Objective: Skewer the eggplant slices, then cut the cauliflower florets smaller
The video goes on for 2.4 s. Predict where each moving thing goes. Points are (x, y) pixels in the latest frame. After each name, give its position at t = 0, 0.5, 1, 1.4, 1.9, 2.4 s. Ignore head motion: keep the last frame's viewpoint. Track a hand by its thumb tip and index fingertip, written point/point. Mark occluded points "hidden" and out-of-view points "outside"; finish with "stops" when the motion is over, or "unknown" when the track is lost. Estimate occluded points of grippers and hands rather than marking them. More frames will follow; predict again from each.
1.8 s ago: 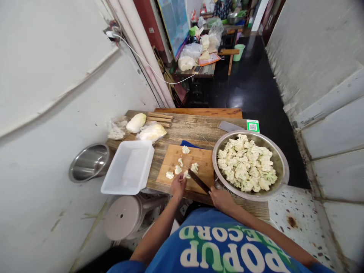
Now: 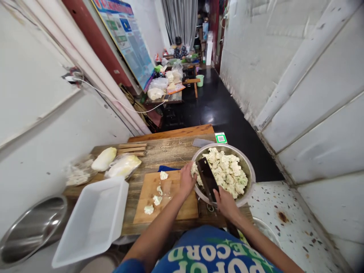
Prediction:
black cleaver with wooden handle: (208, 179) (255, 177) (260, 183) (253, 181) (229, 177) (185, 195)
large cauliflower floret: hidden hidden hidden (214, 170) (197, 168) (166, 193)
left hand: (194, 173)/(193, 162) (228, 167)/(219, 159) (223, 160)/(218, 160) (221, 166)/(217, 167) (199, 174)/(195, 163) (168, 199)/(162, 193)
right hand: (215, 189)/(214, 192) (258, 188)/(256, 193) (265, 195)/(262, 200) (257, 191)/(255, 196) (234, 187)/(234, 192) (196, 204)/(198, 205)

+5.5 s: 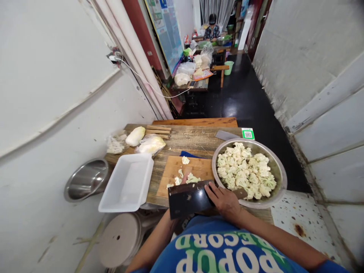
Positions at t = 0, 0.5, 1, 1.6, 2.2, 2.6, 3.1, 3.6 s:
black cleaver with wooden handle: (191, 199) (203, 192) (204, 189) (205, 186) (207, 183) (206, 187) (205, 187) hidden
right hand: (214, 196)/(205, 188) (229, 193)/(216, 185) unknown

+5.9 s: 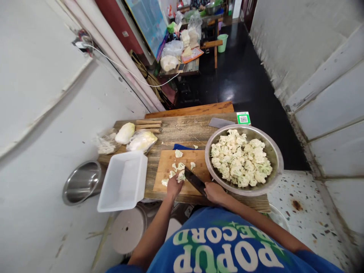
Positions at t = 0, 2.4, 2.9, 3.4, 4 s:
left hand: (181, 181)/(181, 175) (181, 182)/(179, 177) (180, 180)/(178, 177) (179, 180)/(178, 178) (174, 184)/(175, 177)

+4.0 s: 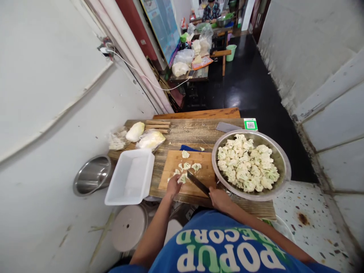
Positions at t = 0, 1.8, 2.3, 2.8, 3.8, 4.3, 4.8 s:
black cleaver with wooden handle: (198, 184) (197, 186) (204, 181) (211, 176) hidden (200, 172) (236, 167)
large cauliflower floret: (183, 178) (186, 176) (186, 175) (186, 175) (196, 168) (191, 168) (222, 155)
left hand: (180, 183)/(181, 177) (183, 182)/(183, 179) (184, 183)/(185, 180) (187, 179)/(184, 171) (199, 173)/(192, 158) (190, 173)/(189, 163) (220, 161)/(222, 149)

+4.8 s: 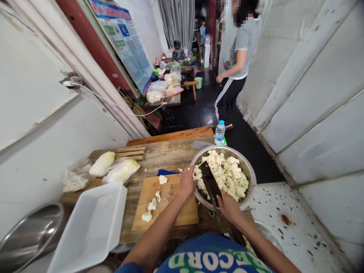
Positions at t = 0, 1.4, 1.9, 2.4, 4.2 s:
black cleaver with wooden handle: (210, 183) (211, 178) (205, 184) (251, 186) (183, 203)
small cauliflower floret: (146, 216) (148, 212) (156, 198) hidden hidden
small cauliflower floret: (152, 205) (152, 205) (158, 194) hidden hidden
left hand: (195, 180)/(196, 167) (155, 208)/(146, 203) (156, 199)/(154, 195) unknown
right hand: (218, 195)/(217, 194) (215, 191)/(217, 193) (208, 197)/(213, 200) (253, 199)/(253, 203) (193, 211)/(194, 212)

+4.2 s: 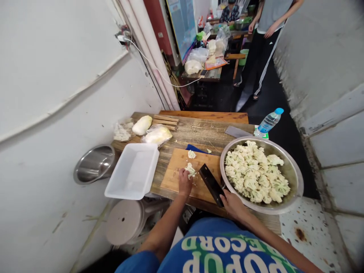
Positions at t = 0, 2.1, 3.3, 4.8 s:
black cleaver with wooden handle: (211, 184) hidden (198, 183) (198, 183)
left hand: (189, 176)/(190, 174) (179, 186)/(177, 175) (183, 184)/(182, 174) (182, 182)/(181, 176)

